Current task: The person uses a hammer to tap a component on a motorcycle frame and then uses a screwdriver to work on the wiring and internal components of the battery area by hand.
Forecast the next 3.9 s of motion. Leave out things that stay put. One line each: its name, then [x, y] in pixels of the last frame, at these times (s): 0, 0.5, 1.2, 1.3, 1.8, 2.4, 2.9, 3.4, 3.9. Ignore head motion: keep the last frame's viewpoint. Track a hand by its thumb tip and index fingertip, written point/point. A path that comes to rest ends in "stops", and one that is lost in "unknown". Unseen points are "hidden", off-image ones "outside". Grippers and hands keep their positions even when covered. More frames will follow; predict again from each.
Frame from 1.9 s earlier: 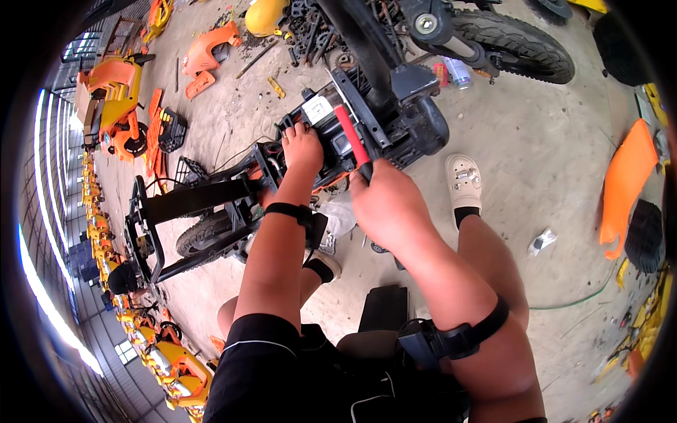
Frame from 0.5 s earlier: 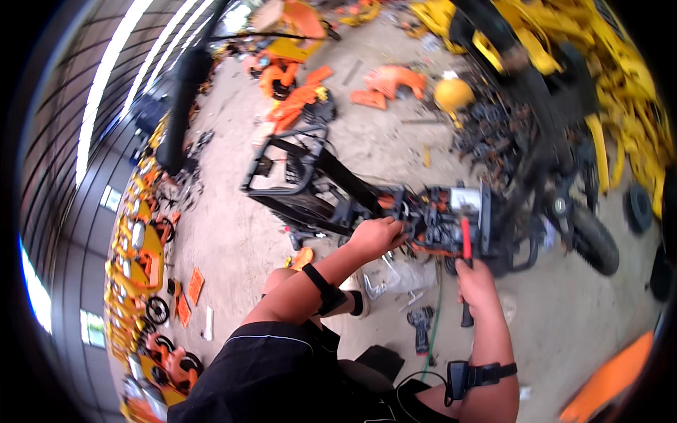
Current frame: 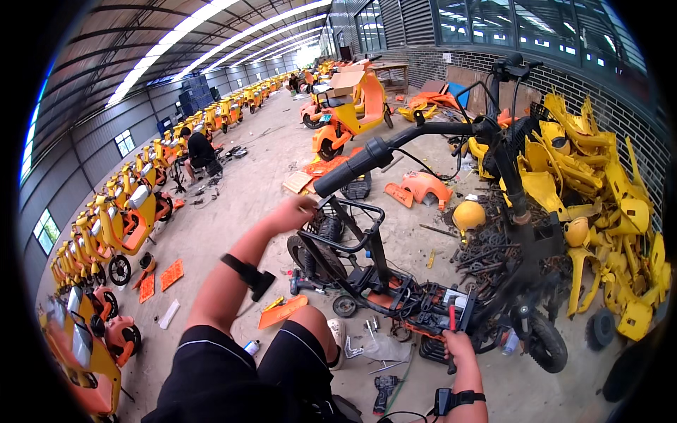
red and black handled hammer: [452, 326] [445, 324] [468, 321] [468, 320] [468, 323] [471, 318] [455, 352] [450, 348] [451, 345]
left hand: [310, 214]/[316, 202] [384, 181]/[374, 144] [395, 175]/[379, 147] [394, 174]/[376, 147] [394, 173]/[375, 152] [400, 174]/[381, 149] [397, 181]/[388, 176] [394, 175]/[391, 178] [390, 182]/[381, 171]
right hand: [444, 331]/[445, 340] [439, 332]/[439, 342] [461, 326]/[458, 335] [462, 325]/[460, 333] [464, 329]/[462, 336] [470, 314]/[465, 320] [456, 340]/[457, 343] [451, 339]/[451, 343] [449, 340]/[449, 344]

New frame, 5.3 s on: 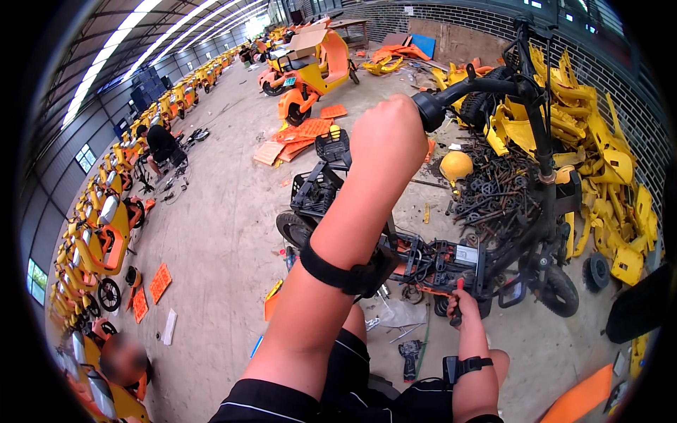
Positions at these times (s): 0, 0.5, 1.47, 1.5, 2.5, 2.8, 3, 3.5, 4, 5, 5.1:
red and black handled hammer: [458, 294] [453, 296] [455, 301] [456, 302] [434, 301] [450, 302] [460, 305] [465, 311] [456, 306] [470, 289] [466, 292]
stripped black scooter frame: [440, 262] [439, 261] [434, 261] [435, 262] [429, 273] [434, 265] [435, 268] [437, 267] [434, 262] stops
left hand: [410, 132]/[398, 126] [423, 145]/[407, 150] [429, 145]/[416, 148] [431, 144]/[419, 148] [428, 149]/[419, 151] stops
right hand: [455, 291]/[456, 297] [449, 293]/[450, 298] [451, 297]/[452, 304] [452, 297]/[453, 304] [430, 298]/[433, 303] [447, 302]/[449, 306] [457, 305]/[459, 310] [460, 310]/[463, 317] [448, 308]/[450, 313] [445, 279]/[446, 276] [440, 280]/[441, 277]

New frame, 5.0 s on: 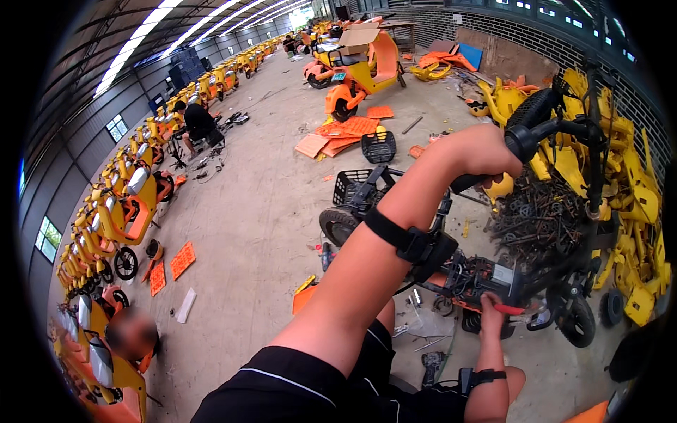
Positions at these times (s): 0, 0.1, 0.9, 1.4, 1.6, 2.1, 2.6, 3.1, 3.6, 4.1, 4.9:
red and black handled hammer: [505, 309] [501, 311] [484, 300] [487, 303] [486, 307] [486, 307] [473, 314] [466, 305] [471, 308] [486, 307] [478, 303]
stripped black scooter frame: [476, 279] [476, 280] [480, 278] [480, 279] [480, 279] [480, 279] [478, 281] [476, 278] [479, 278] [483, 278] [467, 262]
left hand: [513, 175]/[501, 172] [514, 176]/[501, 173] [509, 174]/[496, 168] [497, 106]/[486, 67] unknown
right hand: [483, 296]/[485, 293] [479, 296]/[479, 294] [478, 295]/[466, 300] [482, 296]/[469, 298] [480, 300]/[467, 302] [479, 301]/[469, 300] [466, 308]/[458, 306] [461, 299]/[453, 299] [466, 300]/[456, 301] [483, 300]/[471, 303] [482, 291]/[467, 292]

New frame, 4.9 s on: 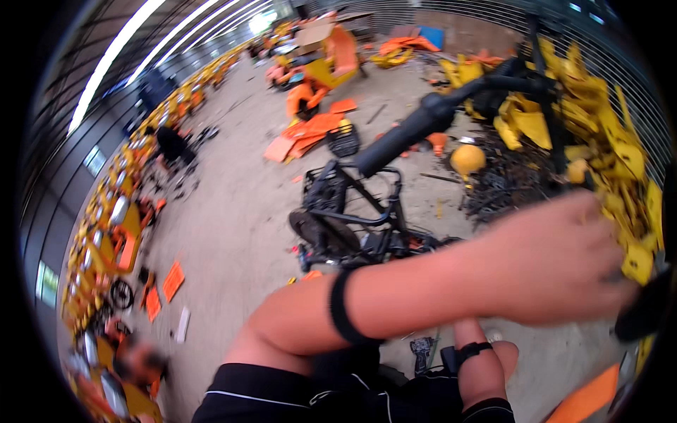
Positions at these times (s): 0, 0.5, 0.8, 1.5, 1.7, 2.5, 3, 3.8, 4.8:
red and black handled hammer: [451, 286] [445, 284] [435, 289] [460, 289] [466, 289] [458, 287] [441, 287] [434, 281] [459, 293]
stripped black scooter frame: [434, 245] [450, 258] [447, 258] [455, 260] [457, 260] [449, 257] [443, 258] [448, 258] [452, 261]
left hand: [575, 282]/[593, 266] [426, 140]/[404, 129] [430, 144]/[405, 134] [421, 143]/[398, 124] [420, 143]/[397, 124] [425, 140]/[399, 130] [427, 144]/[408, 133] [429, 144]/[404, 134] [425, 146]/[401, 134]
right hand: [454, 274]/[439, 276] [443, 276]/[433, 278] [436, 280]/[424, 283] [461, 279]/[446, 282] [466, 279]/[450, 283] [469, 278]/[448, 272] [448, 275]/[432, 270] [436, 270]/[419, 273] [461, 280]/[444, 285]

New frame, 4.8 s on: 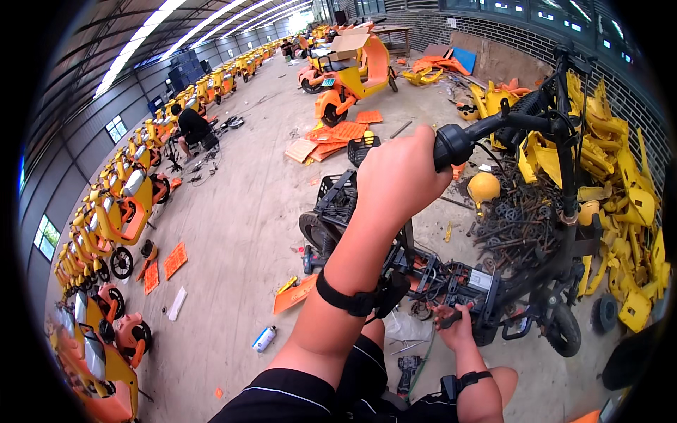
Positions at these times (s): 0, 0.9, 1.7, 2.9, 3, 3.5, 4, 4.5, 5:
red and black handled hammer: [455, 316] [447, 313] [437, 298] [460, 309] [457, 311] [460, 306] [465, 300] [485, 302] [496, 304]
stripped black scooter frame: [453, 283] [417, 263] [417, 268] [444, 278] [442, 277] [424, 265] [406, 257] [405, 257] [419, 252]
right hand: [459, 304]/[441, 307] [452, 302]/[436, 302] [444, 288]/[428, 287] [459, 299]/[444, 302] [453, 304]/[440, 306] [442, 304]/[438, 302] [449, 296]/[451, 292] [467, 297]/[471, 292] [480, 299]/[482, 293]

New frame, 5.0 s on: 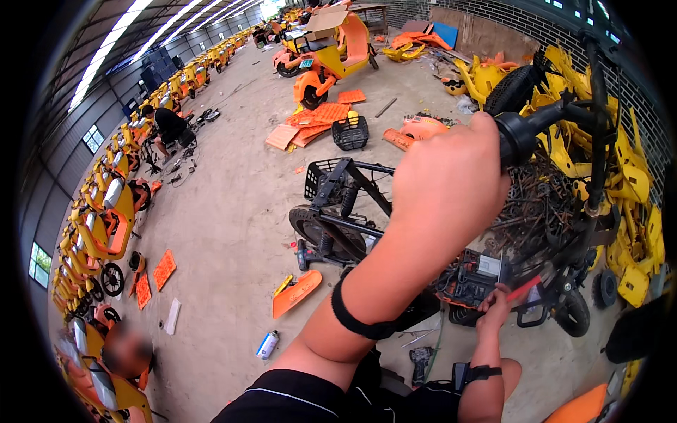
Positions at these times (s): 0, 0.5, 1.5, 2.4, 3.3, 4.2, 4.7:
red and black handled hammer: [513, 295] [514, 289] [484, 297] [474, 295] [467, 296] [464, 314] [475, 335]
stripped black scooter frame: [465, 274] [503, 277] [464, 276] [471, 273] [484, 273] [468, 266] [482, 269]
left hand: [492, 171]/[469, 151] [485, 163]/[466, 146] [489, 165]/[468, 147] [484, 166]/[465, 147] [480, 161]/[463, 146] [481, 156]/[476, 153] [499, 161]/[479, 136]
right hand: [497, 291]/[498, 285] [499, 292]/[498, 287] [471, 302]/[471, 298] [460, 300]/[460, 295] [454, 306]/[451, 304] [452, 316]/[450, 315] [464, 337]/[463, 338]

